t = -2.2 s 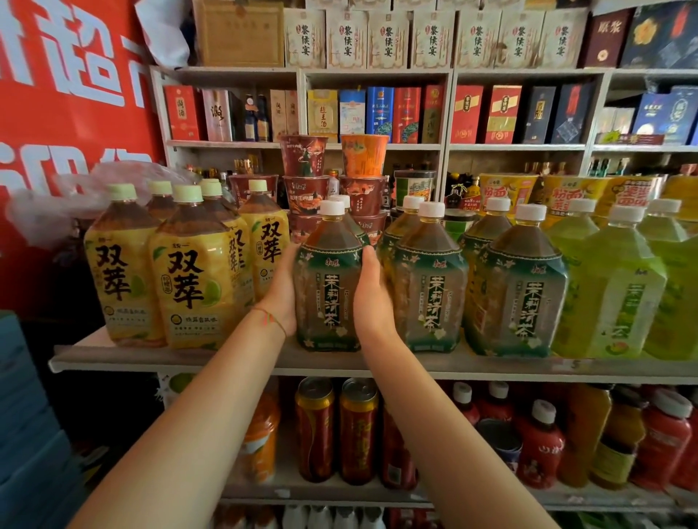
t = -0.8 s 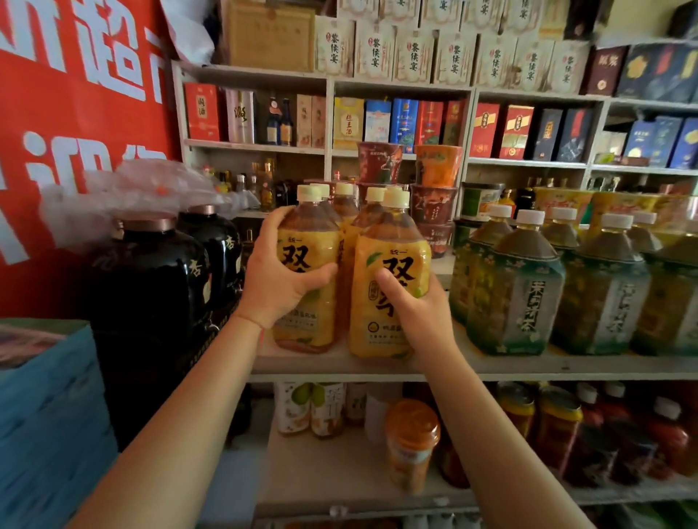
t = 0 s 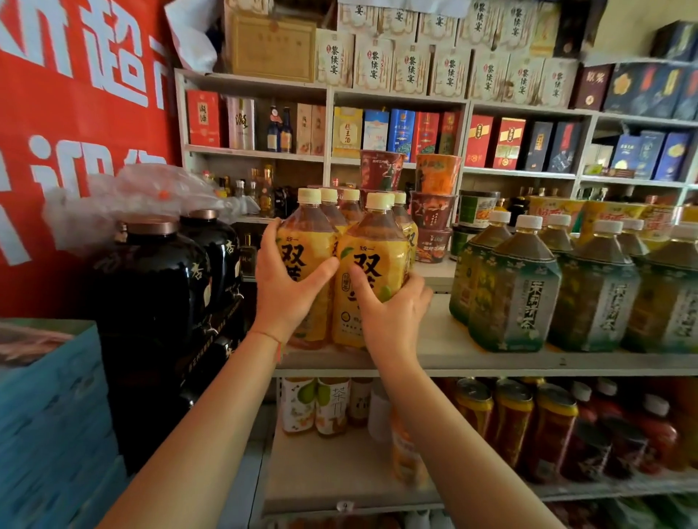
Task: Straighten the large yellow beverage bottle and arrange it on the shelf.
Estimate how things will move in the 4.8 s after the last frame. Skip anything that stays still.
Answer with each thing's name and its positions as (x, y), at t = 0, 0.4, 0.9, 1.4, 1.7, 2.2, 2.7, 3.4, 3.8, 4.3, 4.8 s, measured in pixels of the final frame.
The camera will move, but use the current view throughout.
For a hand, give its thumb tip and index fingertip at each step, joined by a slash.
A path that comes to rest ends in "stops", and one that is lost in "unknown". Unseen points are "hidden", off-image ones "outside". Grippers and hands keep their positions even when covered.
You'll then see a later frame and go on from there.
large yellow tea bottle: (371, 277) (382, 280) (386, 278) (384, 281) (384, 279) (384, 280) (394, 278) (410, 281) (449, 281) (450, 281) (458, 280)
large yellow tea bottle: (404, 240) (404, 240) (401, 256) (412, 259) (417, 256) (426, 276) (427, 275) (432, 276) (433, 267) (434, 253) (436, 236)
large yellow tea bottle: (386, 241) (386, 241) (386, 241) (386, 241) (386, 241) (386, 241) (386, 241) (386, 241) (386, 241) (386, 241) (380, 272)
left hand: (335, 259)/(281, 219) (402, 254)/(389, 215) (400, 231)/(398, 222) (397, 233)/(393, 224) (397, 233)/(393, 223) (405, 235)/(394, 221) (425, 251)/(409, 214) (454, 277)/(385, 219) (498, 276)/(419, 236) (477, 292)/(435, 254) (367, 251)/(361, 238)
right hand: (350, 268)/(399, 269) (425, 249)/(423, 244) (397, 198)/(379, 217) (403, 212)/(410, 208) (434, 204)/(434, 207) (424, 196)/(430, 207) (408, 191)/(423, 218) (422, 193)/(426, 209) (459, 168)/(435, 192) (446, 211)/(460, 217) (390, 226)/(393, 194)

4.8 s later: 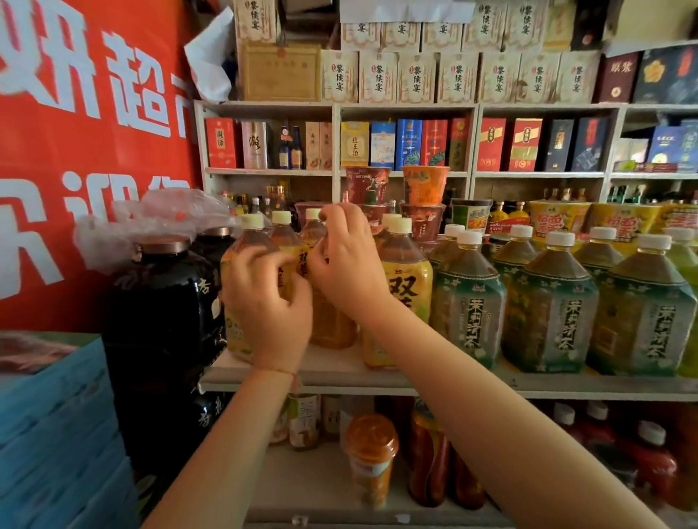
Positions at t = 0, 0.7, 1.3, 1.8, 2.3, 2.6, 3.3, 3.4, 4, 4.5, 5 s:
large yellow tea bottle: (246, 289) (258, 293) (256, 293) (258, 292) (263, 294) (272, 299) (327, 302) (330, 304) (328, 305) (336, 295) (336, 295)
large yellow tea bottle: (330, 289) (305, 286) (304, 294) (316, 291) (323, 286) (325, 284) hidden hidden hidden hidden (317, 268)
large yellow tea bottle: (286, 245) (286, 245) (286, 245) (286, 245) (286, 245) (286, 245) (286, 245) (286, 245) (273, 278) (269, 279) (200, 272)
left hand: (292, 273)/(286, 260) (283, 277)/(232, 234) (282, 276)/(232, 238) (281, 276)/(231, 239) (284, 284)/(239, 240) (291, 286)/(254, 237) (346, 313)/(289, 258) (347, 314)/(291, 260) (291, 253)/(249, 231) (293, 269)/(256, 230) (219, 258)/(180, 220)
right hand: (320, 247)/(323, 215) (304, 226)/(312, 223) (306, 221)/(314, 238) (319, 223)/(338, 211) (326, 225)/(343, 219) (317, 221)/(338, 212) (311, 224)/(322, 218) (304, 230)/(321, 218) (308, 241)/(324, 219) (291, 248)/(297, 221) (287, 226)/(321, 197)

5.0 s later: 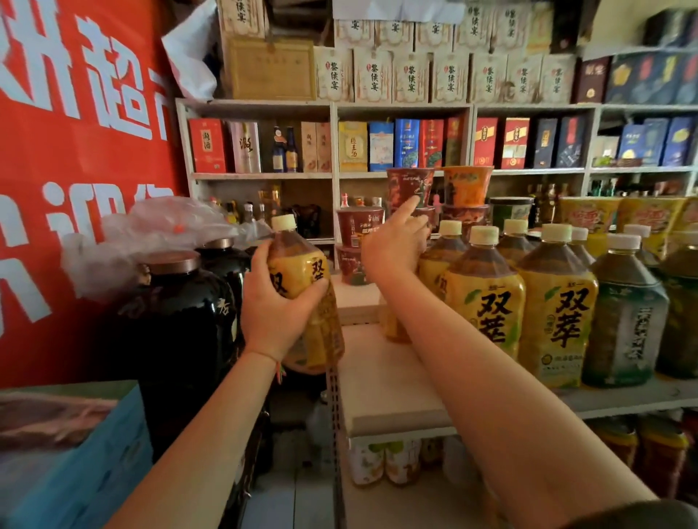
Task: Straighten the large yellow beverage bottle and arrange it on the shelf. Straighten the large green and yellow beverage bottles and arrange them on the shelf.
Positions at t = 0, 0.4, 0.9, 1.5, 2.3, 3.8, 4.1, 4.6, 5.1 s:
large yellow tea bottle: (481, 311) (481, 311) (481, 311) (481, 311) (481, 311) (481, 311) (481, 311) (475, 314) (462, 315)
large yellow tea bottle: (302, 298) (293, 303) (302, 319) (369, 329) (372, 328) (379, 327) (385, 325) (377, 329) (377, 329)
large yellow tea bottle: (397, 289) (386, 284) (366, 295) (391, 297) (392, 268) hidden hidden (382, 270) (382, 270)
left hand: (322, 280)/(270, 237) (328, 286)/(281, 244) (338, 297)/(284, 254) (401, 310)/(333, 257) (331, 284)/(361, 282) (347, 312)/(377, 326) (346, 296)/(355, 282) (483, 320)/(467, 292) (461, 295)/(427, 286)
right hand: (378, 237)/(418, 203) (370, 226)/(382, 225) (352, 231)/(358, 241) (366, 244)/(373, 232) (419, 304)/(402, 308) (423, 313)/(393, 323) (432, 336)/(409, 328) (524, 358)/(520, 317) (512, 349)/(512, 313)

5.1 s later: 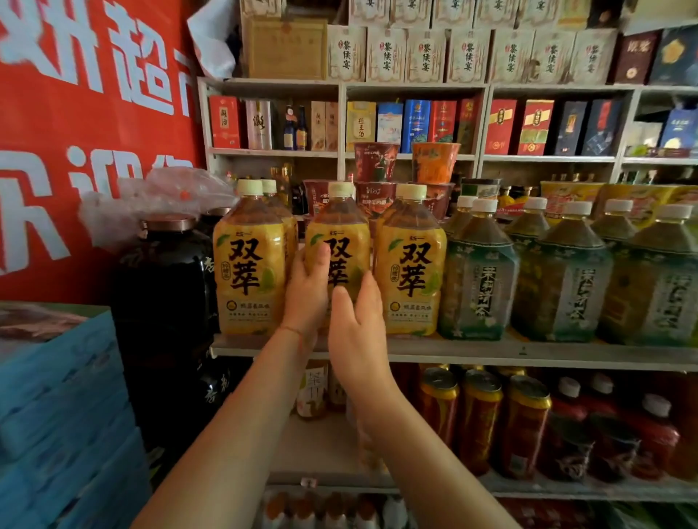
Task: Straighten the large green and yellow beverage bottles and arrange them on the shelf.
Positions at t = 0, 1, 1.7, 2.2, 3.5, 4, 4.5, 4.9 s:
large yellow tea bottle: (338, 265) (337, 263) (338, 263) (338, 264) (323, 271) (319, 266) (328, 270) (319, 266)
large yellow tea bottle: hidden hidden hidden hidden (329, 231) (328, 217) (327, 204) (331, 214)
left hand: (321, 241)/(312, 237) (310, 237)/(330, 248) (335, 236)/(325, 235) (331, 242)/(327, 239) (332, 192)/(339, 190) (329, 184)/(338, 188) (228, 207)/(229, 195) (264, 210)/(263, 184)
right hand: (339, 286)/(369, 263) (365, 243)/(361, 247) (359, 248)/(366, 251) (373, 243)/(369, 248) (356, 235)/(325, 250) unknown

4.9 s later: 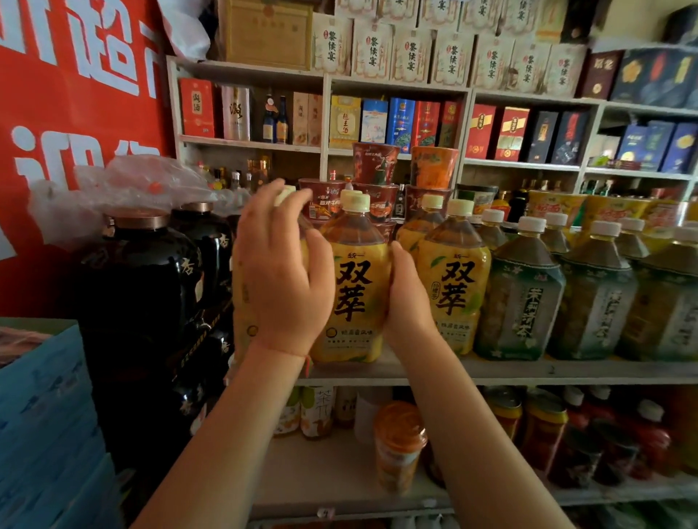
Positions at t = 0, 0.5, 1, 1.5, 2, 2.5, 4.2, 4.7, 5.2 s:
large yellow tea bottle: (453, 281) (447, 285) (440, 278) (431, 283) (423, 278) (430, 281) (418, 289) (425, 287) (417, 288)
large yellow tea bottle: (419, 231) (419, 231) (437, 233) (454, 235) (445, 229) (452, 232) (433, 235) hidden hidden
left hand: (306, 227)/(303, 196) (437, 255)/(425, 237) (428, 264)/(423, 261) (418, 262)/(429, 266) (394, 265)/(417, 265) (414, 245)/(425, 258) (475, 243)/(442, 236) (472, 245)/(441, 233) (472, 257)/(473, 234)
right hand: (387, 242)/(358, 250) (452, 260)/(485, 224) (467, 290)/(464, 270) (488, 263)/(444, 268) (475, 258)/(450, 262) (478, 260)/(441, 269) (455, 249)/(420, 264) unknown

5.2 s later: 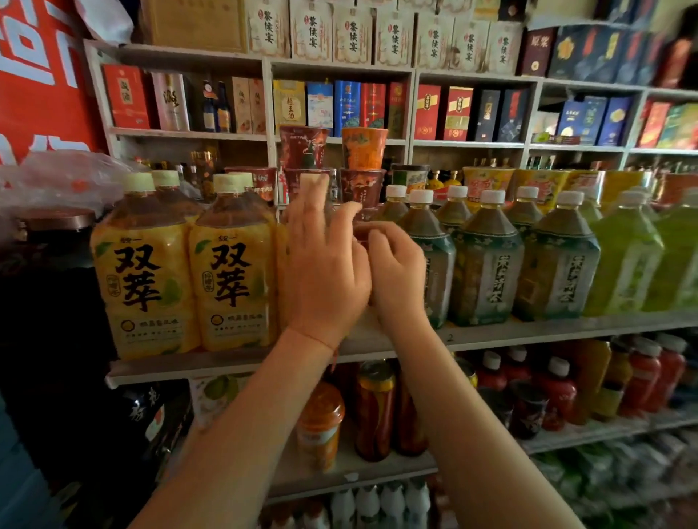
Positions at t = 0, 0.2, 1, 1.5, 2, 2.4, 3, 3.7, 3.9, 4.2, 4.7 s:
large dark green jasmine tea bottle: (424, 264) (424, 264) (414, 265) (417, 268) (408, 271) (403, 271) (403, 271) (396, 272) (383, 271) (399, 270) (394, 272)
large dark green jasmine tea bottle: (392, 213) (392, 213) (415, 219) (419, 217) (422, 223) (404, 209) (400, 206) (401, 222) (393, 217) (408, 217) (408, 217)
left hand: (346, 231)/(352, 208) (390, 249)/(392, 215) (404, 229)/(394, 238) (427, 228)/(388, 231) (406, 212)/(391, 218) (383, 224)/(394, 232) (386, 231)/(378, 243) (437, 233)/(415, 203) (421, 244)/(391, 226) (435, 228)/(426, 216) (475, 232)/(468, 233)
right hand: (368, 232)/(353, 233) (419, 230)/(422, 207) (444, 235)/(417, 248) (447, 235)/(416, 247) (443, 247)/(415, 261) (440, 238)/(412, 252) (436, 232)/(405, 256) (429, 237)/(399, 249) (419, 239)/(388, 252) (448, 235)/(426, 225) (520, 241)/(492, 245)

